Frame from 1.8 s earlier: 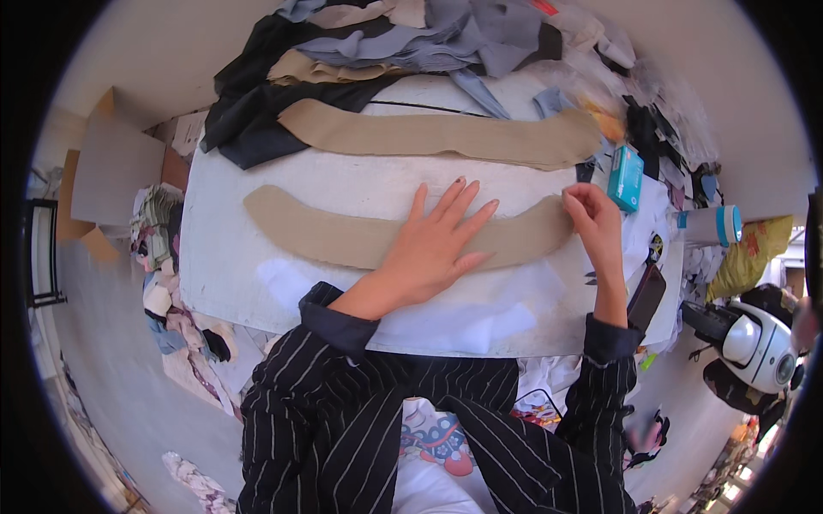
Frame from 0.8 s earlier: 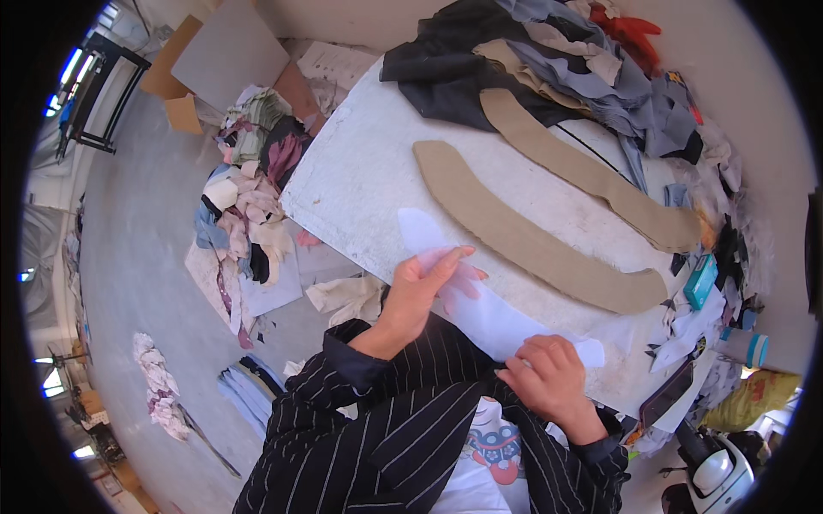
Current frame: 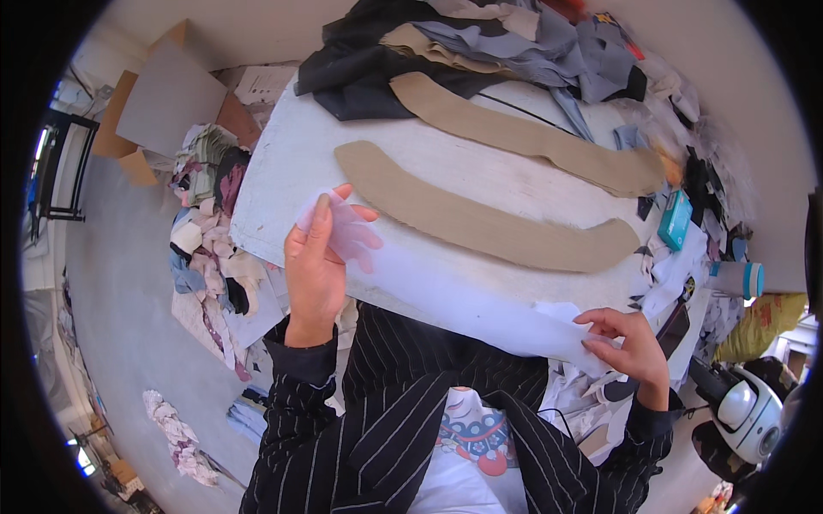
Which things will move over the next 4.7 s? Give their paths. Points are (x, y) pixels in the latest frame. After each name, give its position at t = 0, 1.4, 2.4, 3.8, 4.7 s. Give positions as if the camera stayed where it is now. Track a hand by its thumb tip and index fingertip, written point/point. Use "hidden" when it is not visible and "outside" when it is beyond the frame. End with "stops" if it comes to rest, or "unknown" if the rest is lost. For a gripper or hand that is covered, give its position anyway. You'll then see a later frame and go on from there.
white translucent curved interfacing strip: (450, 302) (446, 220) (465, 227) (489, 239) (487, 228)
left hand: (318, 204)/(346, 187) (353, 160)/(346, 167) (412, 173)/(403, 132) (509, 245)/(522, 201) (508, 249)/(518, 200)
right hand: (587, 343)/(579, 317) (538, 273)/(538, 233) (541, 255)/(547, 214) (592, 260)/(598, 224) (635, 226)/(642, 218)

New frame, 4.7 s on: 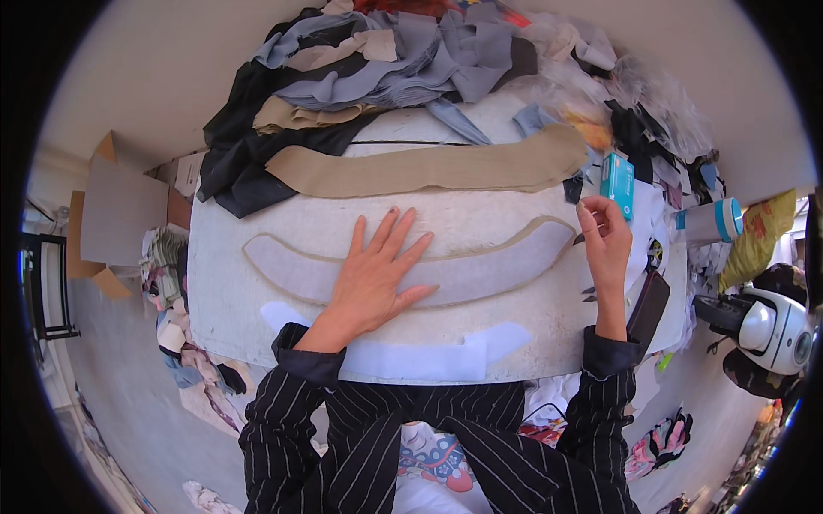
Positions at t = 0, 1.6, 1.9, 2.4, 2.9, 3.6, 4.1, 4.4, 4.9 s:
tan curved fabric strip: (431, 167) (410, 171) (437, 170) (400, 308) (381, 284) (393, 281) (405, 287) (406, 284) (397, 281)
left hand: (429, 289)/(426, 236) (287, 171)/(307, 159) (307, 166)/(316, 159) (278, 269)/(281, 273) (264, 246)/(260, 249) (301, 248)/(290, 218) (361, 270)/(358, 232) (357, 268)/(357, 230) (468, 289)/(464, 236)
right hand: (570, 214)/(576, 202) (316, 183)/(299, 154) (532, 195)/(519, 160) (495, 331)/(491, 301) (462, 311)/(458, 279) (466, 283)/(459, 247) (496, 286)/(490, 244) (493, 269)/(492, 232) (502, 273)/(500, 233)

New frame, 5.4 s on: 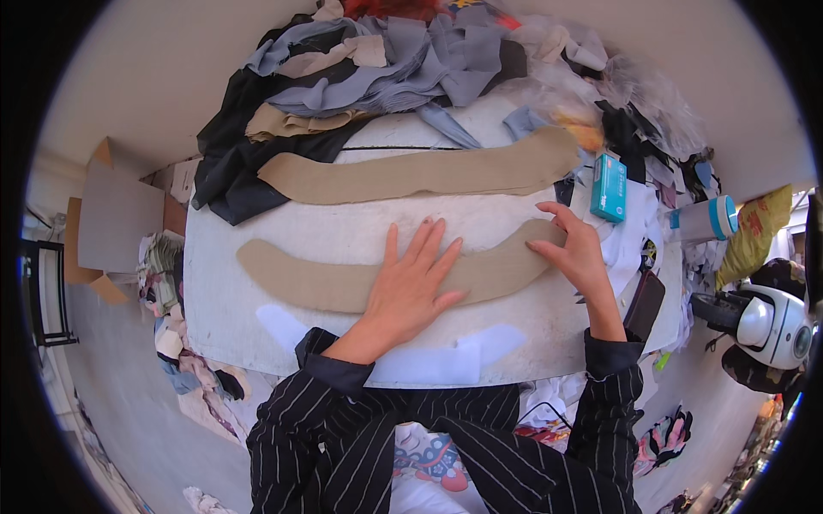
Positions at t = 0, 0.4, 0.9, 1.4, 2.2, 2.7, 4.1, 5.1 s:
tan curved fabric strip: (405, 285) (405, 286) (404, 283) (395, 269) stops
white translucent curved interfacing strip: (396, 368) (396, 368) (396, 368) (396, 368) (351, 346) (377, 331) (417, 325) (345, 346)
left hand: (459, 296)/(455, 241) (459, 299)/(455, 243) (464, 296)/(461, 239) (236, 314)/(231, 297) (302, 333)/(268, 308) (305, 331)/(263, 303) (386, 362)/(400, 328) (306, 355)/(326, 344)
right hand: (536, 247)/(543, 209) (550, 241)/(557, 206) (549, 210)/(546, 208) (330, 357)/(328, 344) (318, 327)/(317, 326) (355, 317)/(348, 313) (399, 381)/(397, 359) (516, 371)/(509, 318)

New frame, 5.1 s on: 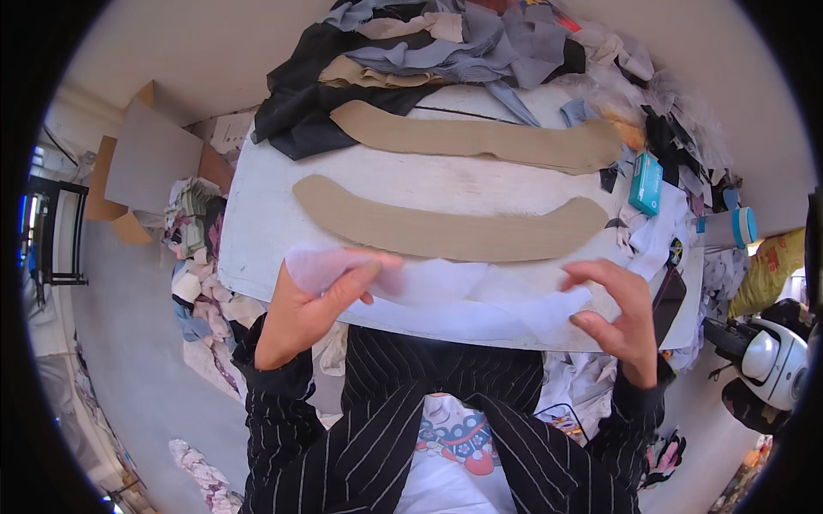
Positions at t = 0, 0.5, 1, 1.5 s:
white translucent curved interfacing strip: (405, 278) (393, 321) (417, 275) (420, 235)
left hand: (375, 270)/(394, 265) (284, 249)/(312, 254) (328, 215)/(330, 223) (318, 191)/(313, 200)
right hand: (567, 319)/(565, 268) (497, 333)/(457, 305) (516, 306)/(516, 290) (509, 265)/(507, 244)

